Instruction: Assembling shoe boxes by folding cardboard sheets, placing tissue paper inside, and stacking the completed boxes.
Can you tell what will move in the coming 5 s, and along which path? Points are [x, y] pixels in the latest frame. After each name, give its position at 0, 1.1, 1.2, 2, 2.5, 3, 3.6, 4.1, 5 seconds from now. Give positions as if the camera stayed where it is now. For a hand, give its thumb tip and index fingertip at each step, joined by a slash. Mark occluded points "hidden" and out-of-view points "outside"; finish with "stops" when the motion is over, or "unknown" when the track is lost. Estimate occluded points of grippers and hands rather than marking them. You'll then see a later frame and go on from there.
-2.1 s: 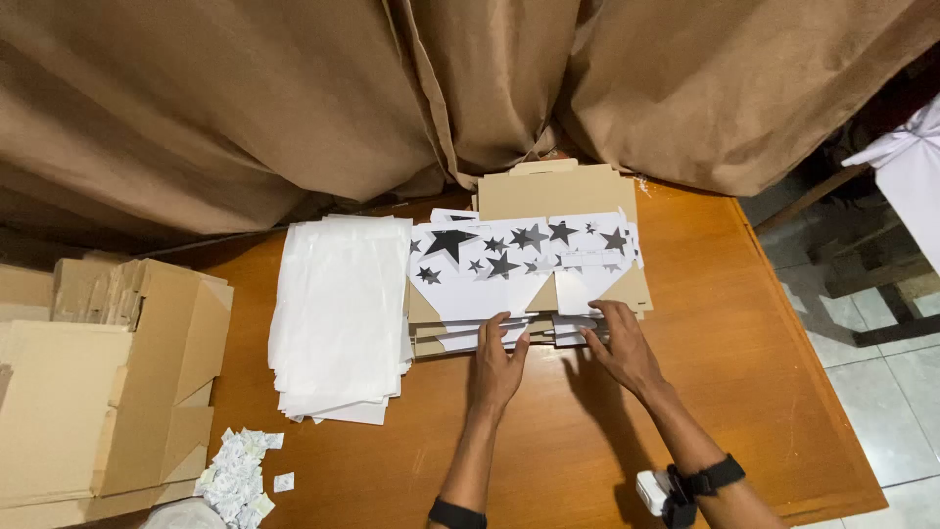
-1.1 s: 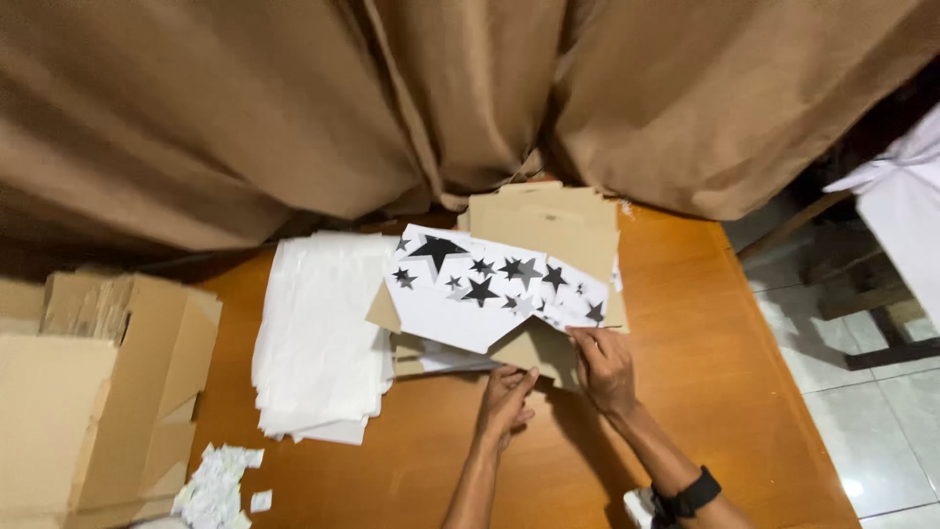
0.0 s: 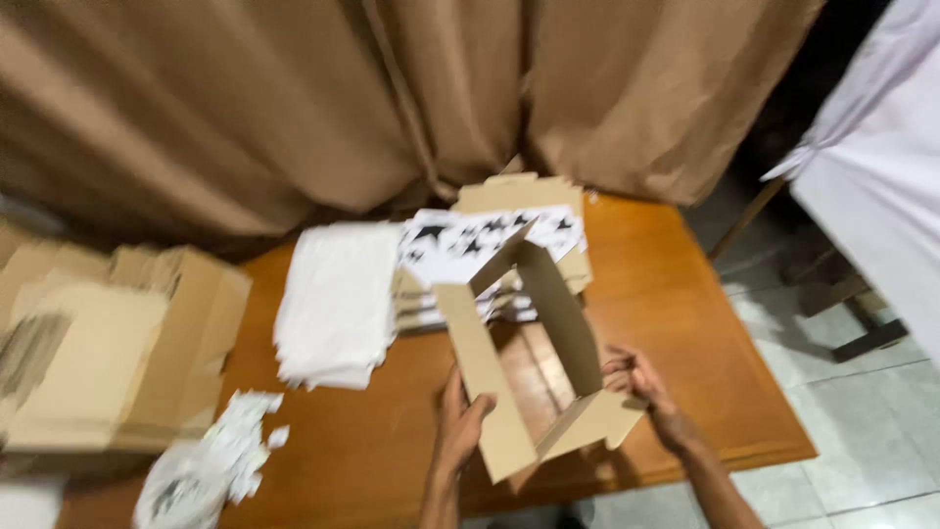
white shoe box with black stars: [536, 360] [488, 393] [488, 388] [502, 389] [513, 392] [510, 384] [477, 383] stops
left hand: [488, 395]/[477, 360] [464, 425]/[436, 376] [465, 430]/[438, 381] [483, 412]/[462, 365] [506, 409]/[496, 374] [519, 394]/[482, 357] [486, 383]/[444, 348] [492, 385]/[446, 354] [492, 391]/[448, 353]
right hand: [639, 380]/[610, 356] [533, 448]/[536, 394] [512, 447]/[522, 387] [560, 481]/[526, 374] [560, 489]/[532, 384] [556, 465]/[549, 391] [553, 445]/[533, 400] [521, 423]/[531, 408] [516, 408]/[534, 382]

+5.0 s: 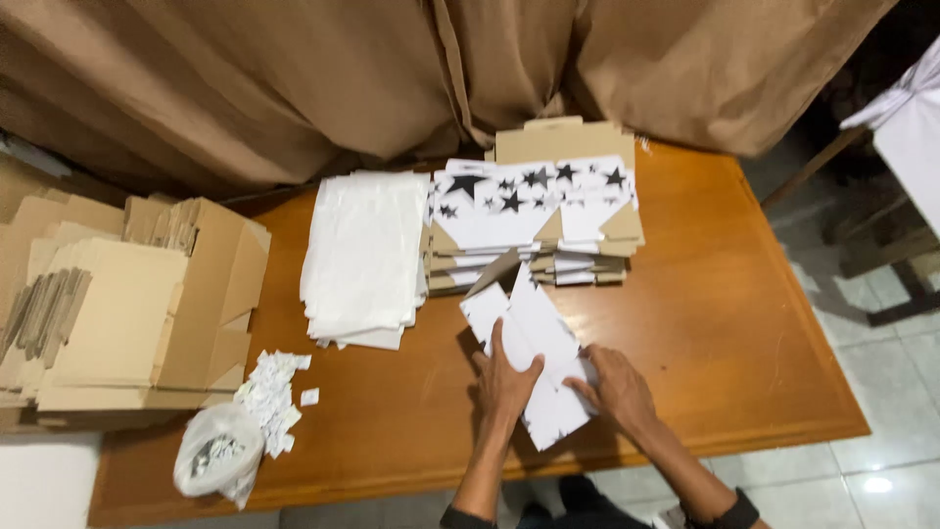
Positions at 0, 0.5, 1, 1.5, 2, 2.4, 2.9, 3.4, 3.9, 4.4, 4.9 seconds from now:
white shoe box with black stars: [532, 357] [540, 369] [552, 375] [558, 379] [558, 379] [558, 376] [555, 371] [545, 343] [535, 300] [524, 295] [556, 289]
left hand: [542, 362]/[495, 319] [544, 373]/[503, 320] [550, 386]/[506, 318] [555, 384]/[514, 326] [556, 384]/[513, 329] [554, 379]/[510, 327] [549, 375]/[493, 331] [521, 357]/[442, 339] [534, 360]/[432, 342] [459, 387]/[451, 342] [480, 359]/[431, 306]
right hand: [567, 380]/[586, 354] [568, 393]/[584, 361] [571, 307]/[557, 275] [601, 337]/[559, 321] [589, 347]/[567, 342] [594, 350]/[554, 329] [588, 336]/[598, 303] [625, 342]/[604, 353] [631, 351]/[605, 348] [618, 371]/[632, 308] [635, 363]/[644, 333]

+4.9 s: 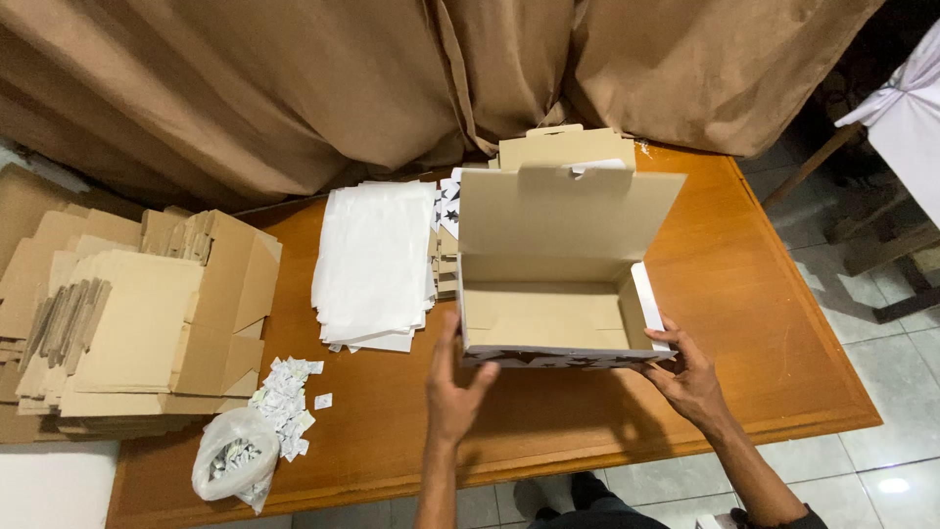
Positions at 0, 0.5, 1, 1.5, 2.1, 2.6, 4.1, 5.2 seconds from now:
white shoe box with black stars: [558, 294] [558, 336] [559, 336] [565, 339] [538, 272] stops
white tissue paper sheet: [374, 262] [374, 262] [374, 262] [374, 262] [374, 262] [374, 262] [349, 293] [564, 349]
left hand: [486, 363]/[436, 313] [514, 388]/[484, 357] [511, 388]/[490, 369] [511, 393]/[490, 373] [401, 404]/[375, 393] [347, 367]/[332, 359] [328, 364]/[332, 351] [508, 369]/[517, 356]
right hand: [639, 364]/[646, 333] [637, 394]/[635, 356] [625, 382]/[640, 342] [629, 383]/[640, 342] [454, 406]/[454, 365] [371, 364]/[373, 338] [365, 365]/[353, 329] [624, 350]/[589, 342]

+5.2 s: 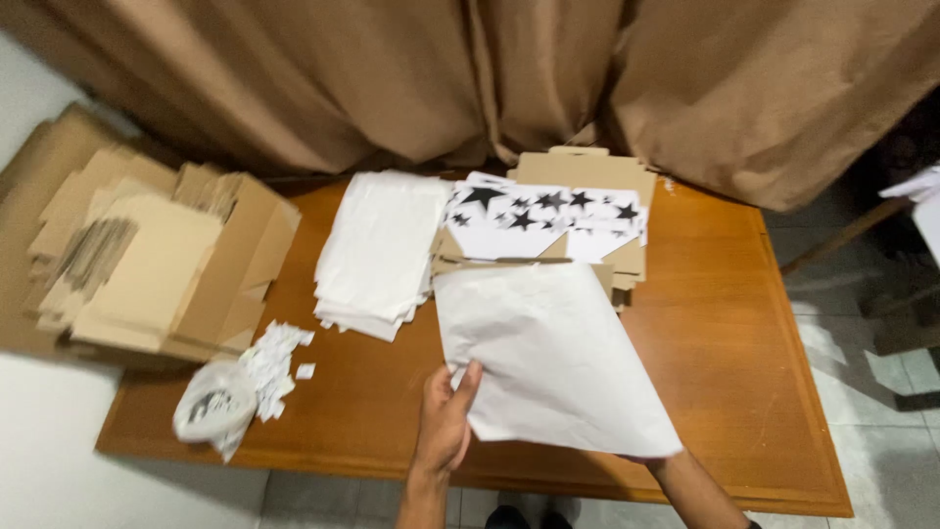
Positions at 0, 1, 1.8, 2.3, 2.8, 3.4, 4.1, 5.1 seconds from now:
white tissue paper sheet: [546, 360] [541, 361] [536, 357] [539, 361] [534, 377] [532, 379] [526, 373] [526, 373]
left hand: [476, 366]/[490, 355] [452, 357]/[452, 357] [488, 361]/[487, 343] [506, 386]/[508, 347] [504, 384]/[517, 346] [491, 394]/[516, 347] [496, 354]/[488, 335] [328, 483]/[323, 460]
right hand: [605, 375]/[574, 359] [626, 364]/[635, 362] [568, 376]/[571, 342] [550, 386]/[552, 340] [546, 390]/[556, 344] [546, 397]/[560, 352] [536, 368]/[555, 335] [398, 446]/[400, 407]

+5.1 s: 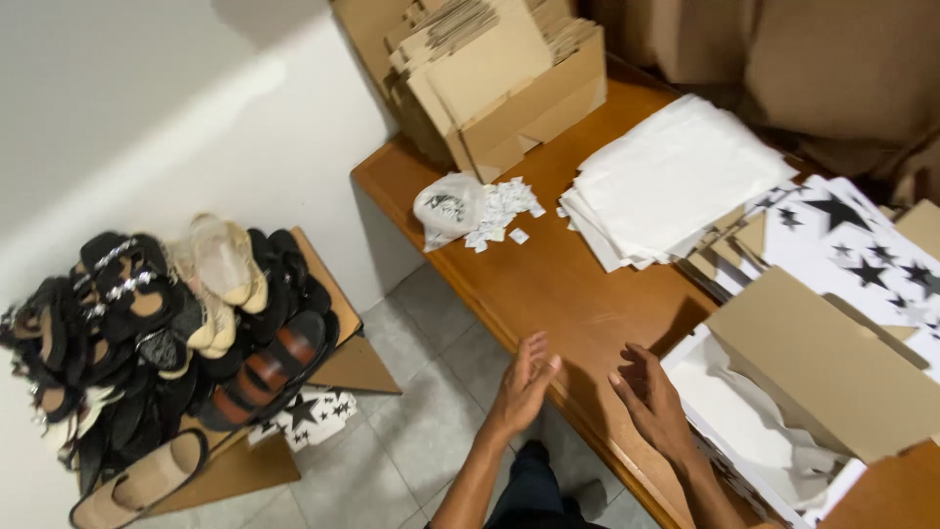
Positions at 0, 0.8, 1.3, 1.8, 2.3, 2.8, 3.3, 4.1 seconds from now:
white shoe box with black stars: [786, 397] [786, 397] [786, 397] [786, 397] [786, 397] [786, 397] [761, 391] [764, 419]
small white silica gel packet: [519, 235] [519, 235] [520, 246] [522, 258] [662, 333] [761, 416] [786, 417] hidden
left hand: [558, 359]/[546, 333] [486, 246]/[489, 241] [491, 246]/[494, 248] [523, 258]/[523, 252] [657, 328]/[663, 323] [759, 415]/[759, 412] [740, 308]/[730, 284] [729, 336]/[726, 336]
right hand: [614, 378]/[629, 348] [512, 248]/[524, 232] [513, 245]/[511, 231] [522, 253]/[524, 242] [665, 331]/[669, 332] [781, 429]/[779, 425] [872, 438]/[934, 441] [909, 480]/[892, 471]

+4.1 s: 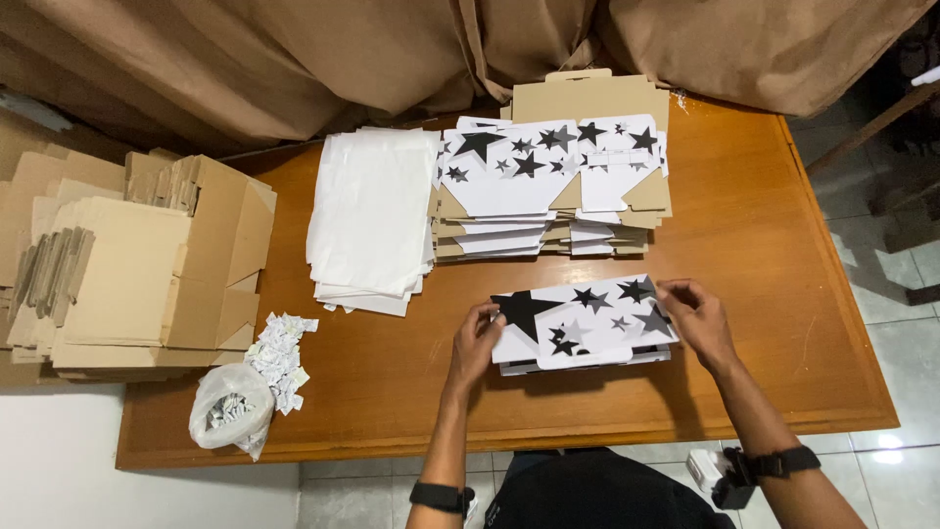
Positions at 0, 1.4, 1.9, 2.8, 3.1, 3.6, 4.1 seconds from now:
left hand: [495, 315]/[499, 309] [552, 373]/[559, 364] [558, 375]/[561, 364] [572, 371]/[564, 366] [571, 374]/[565, 367] [573, 373]/[567, 366] [573, 373]/[574, 356]
right hand: [667, 288]/[658, 287] [606, 379]/[590, 363] [598, 381]/[584, 365] [595, 383]/[583, 365] [598, 379]/[585, 366] [595, 375]/[591, 358] [586, 371]/[588, 355]

